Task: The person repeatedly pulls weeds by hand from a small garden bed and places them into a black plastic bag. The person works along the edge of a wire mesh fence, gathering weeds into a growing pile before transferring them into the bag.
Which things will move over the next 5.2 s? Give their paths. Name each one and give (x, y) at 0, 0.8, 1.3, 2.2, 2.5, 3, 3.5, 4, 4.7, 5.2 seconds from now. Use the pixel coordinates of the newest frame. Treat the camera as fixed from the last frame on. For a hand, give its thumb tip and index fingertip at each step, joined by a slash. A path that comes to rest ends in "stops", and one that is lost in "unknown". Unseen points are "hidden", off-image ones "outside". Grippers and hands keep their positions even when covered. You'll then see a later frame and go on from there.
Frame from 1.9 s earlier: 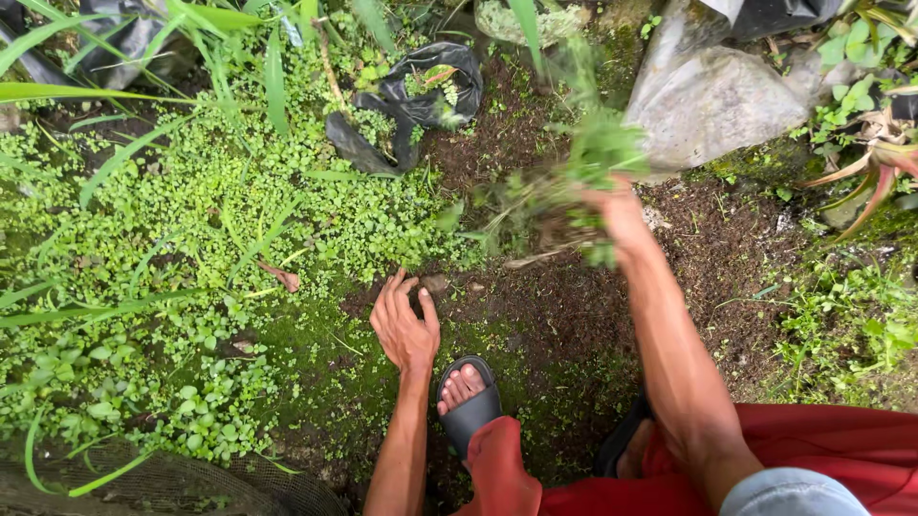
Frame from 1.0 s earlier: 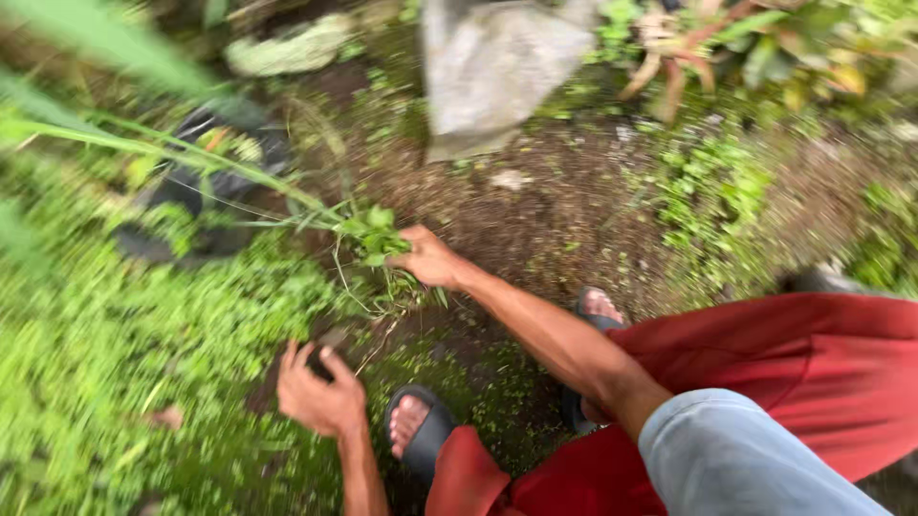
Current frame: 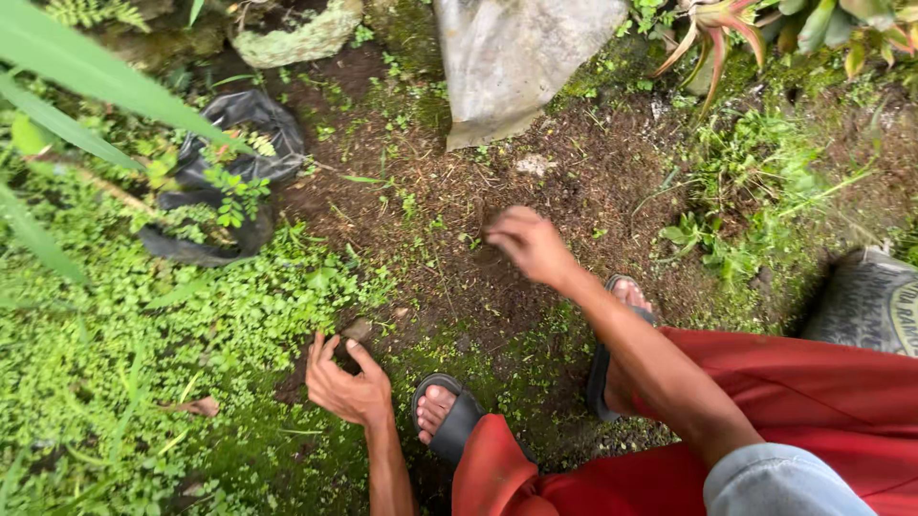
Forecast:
small brown stone: (357, 330) hidden hidden hidden hidden hidden hidden (373, 341) (398, 462) (398, 462)
handful of small green weeds: hidden hidden hidden hidden hidden hidden hidden (346, 266) (346, 286) (314, 302)

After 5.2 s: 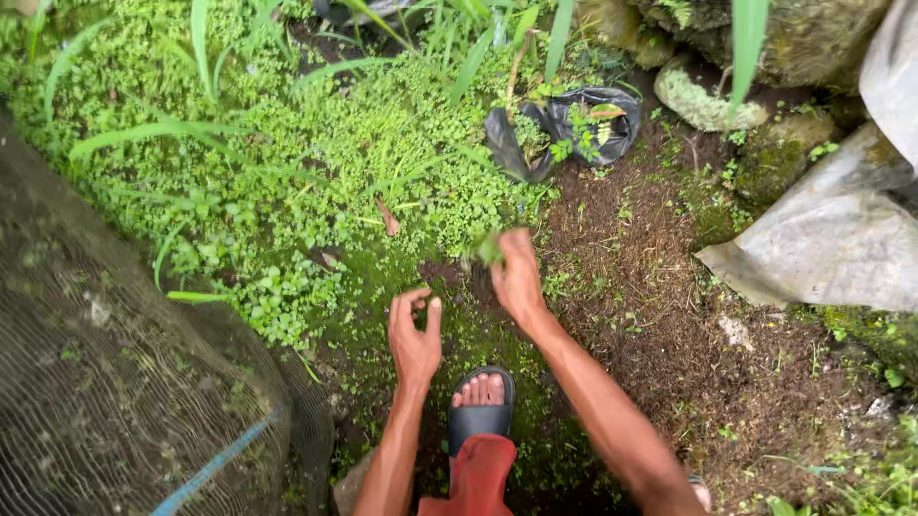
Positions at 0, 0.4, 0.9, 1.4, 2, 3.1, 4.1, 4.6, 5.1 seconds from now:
handful of small green weeds: (489, 249) (470, 293) (540, 291) (530, 284) (607, 230) (630, 221) (535, 216) (565, 209) (565, 169)
left hand: (435, 301)/(428, 292) (437, 276)/(429, 266) (437, 279)/(427, 273) stops
right hand: (481, 265)/(482, 224) (485, 292)/(463, 291) (571, 284)/(531, 262) (550, 272)/(522, 266) (590, 231)/(595, 210) (608, 210)/(622, 209) (533, 205)/(529, 189) (554, 192)/(561, 172) (545, 151)/(553, 148)

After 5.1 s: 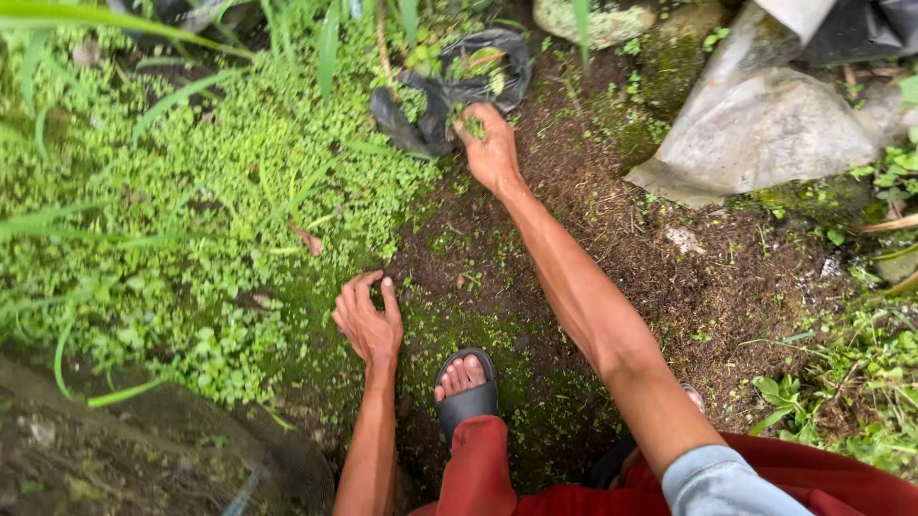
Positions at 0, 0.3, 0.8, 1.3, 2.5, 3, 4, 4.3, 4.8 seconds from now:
handful of small green weeds: (470, 125) (484, 191) (462, 185) (570, 233) (531, 214) (548, 195) hidden hidden hidden
left hand: (387, 278)/(376, 273) (385, 282)/(375, 276) (385, 282)/(374, 280) (384, 282)/(373, 280) (385, 279)/(374, 277) (387, 278)/(376, 274) (404, 260)/(385, 251) (432, 256)/(415, 240) (436, 254)/(426, 244)
right hand: (444, 112)/(452, 106) (468, 195)/(467, 193) (472, 189)/(457, 164) (552, 225)/(550, 219) (533, 207)/(526, 183) (541, 187)/(530, 183) (800, 320)/(796, 317) (590, 262)/(591, 255) (508, 262)/(507, 258)

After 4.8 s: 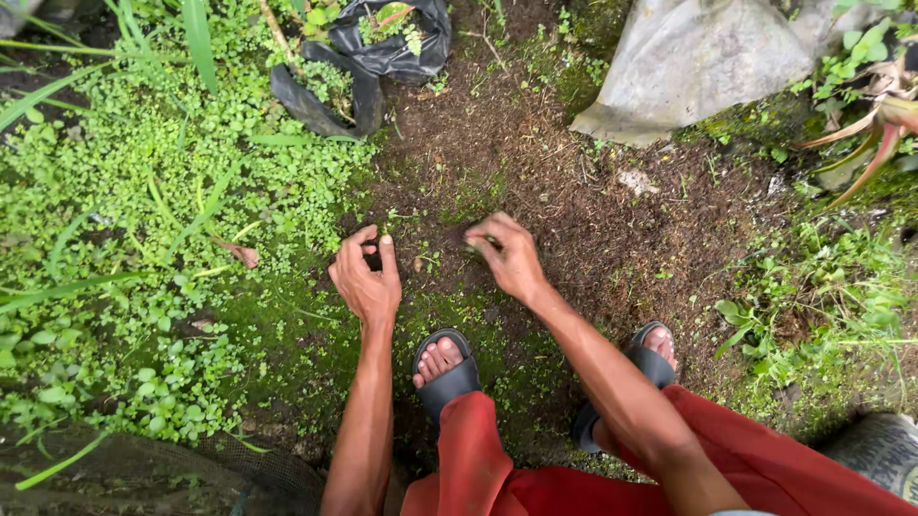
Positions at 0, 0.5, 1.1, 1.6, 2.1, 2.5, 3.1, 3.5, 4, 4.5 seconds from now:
left hand: (386, 237)/(373, 228) (383, 234)/(372, 226) (381, 234)/(371, 223) (330, 227)/(323, 220) (293, 182)/(295, 170) (305, 155)/(296, 150) (340, 154)/(327, 148) (273, 138)/(231, 119) (235, 71)/(217, 64) (208, 64)/(200, 56)
right hand: (463, 233)/(462, 229) (435, 269)/(428, 243) (396, 223)/(385, 204) (632, 279)/(628, 260) (684, 256)/(684, 249) (652, 285)/(650, 271) (605, 322)/(601, 291) (547, 273)/(536, 256) (414, 142)/(425, 99) (422, 145)/(433, 107)

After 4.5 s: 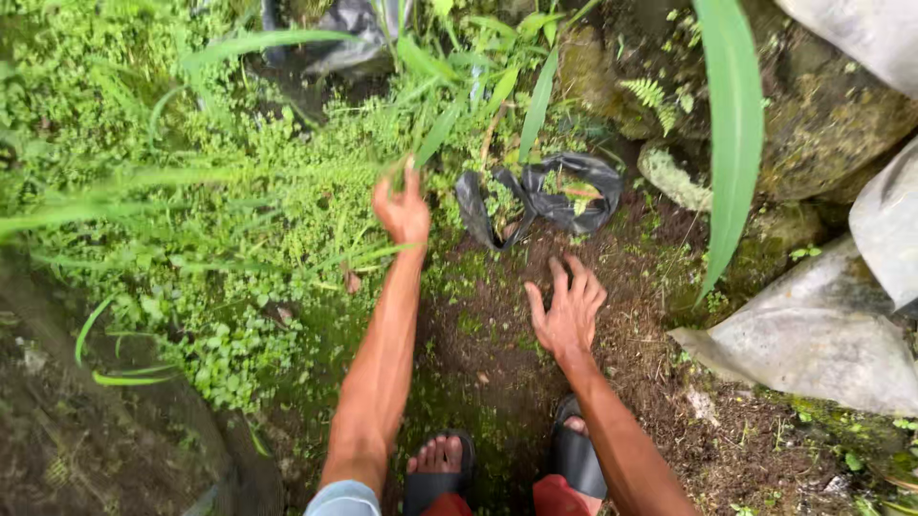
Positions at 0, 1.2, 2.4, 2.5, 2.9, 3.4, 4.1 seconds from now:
clump of tall broad-bladed grass: (466, 83) (452, 54) (518, 47) (516, 47) (503, 38) (384, 37) (363, 164)
left hand: (411, 155)/(408, 146) (458, 65)/(426, 32) (529, 78)/(500, 70) (527, 63)/(505, 73) (521, 66)/(519, 68) (419, 81)/(409, 72) (397, 220)/(394, 206)

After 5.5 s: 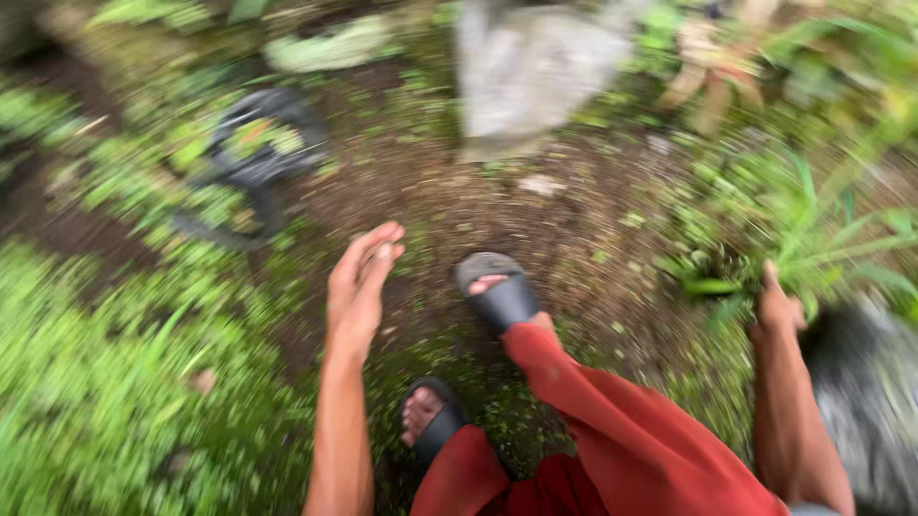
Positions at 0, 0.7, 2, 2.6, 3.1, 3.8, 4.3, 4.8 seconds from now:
tuft of small weeds with muddy roots: hidden (202, 237) (130, 202) (35, 140) (44, 130) (125, 159) (108, 143) (158, 111)
left hand: (386, 251)/(390, 231) (232, 231)/(177, 214) (146, 200)/(130, 190) (67, 147)/(48, 132) (60, 141)/(52, 134) (112, 154)/(127, 138) (79, 148)/(109, 138) (190, 133)/(162, 93)
right hand: (772, 269)/(804, 276) (382, 244)/(371, 232) (354, 224)/(343, 196) (355, 223)/(348, 187) (360, 224)/(355, 190) stops

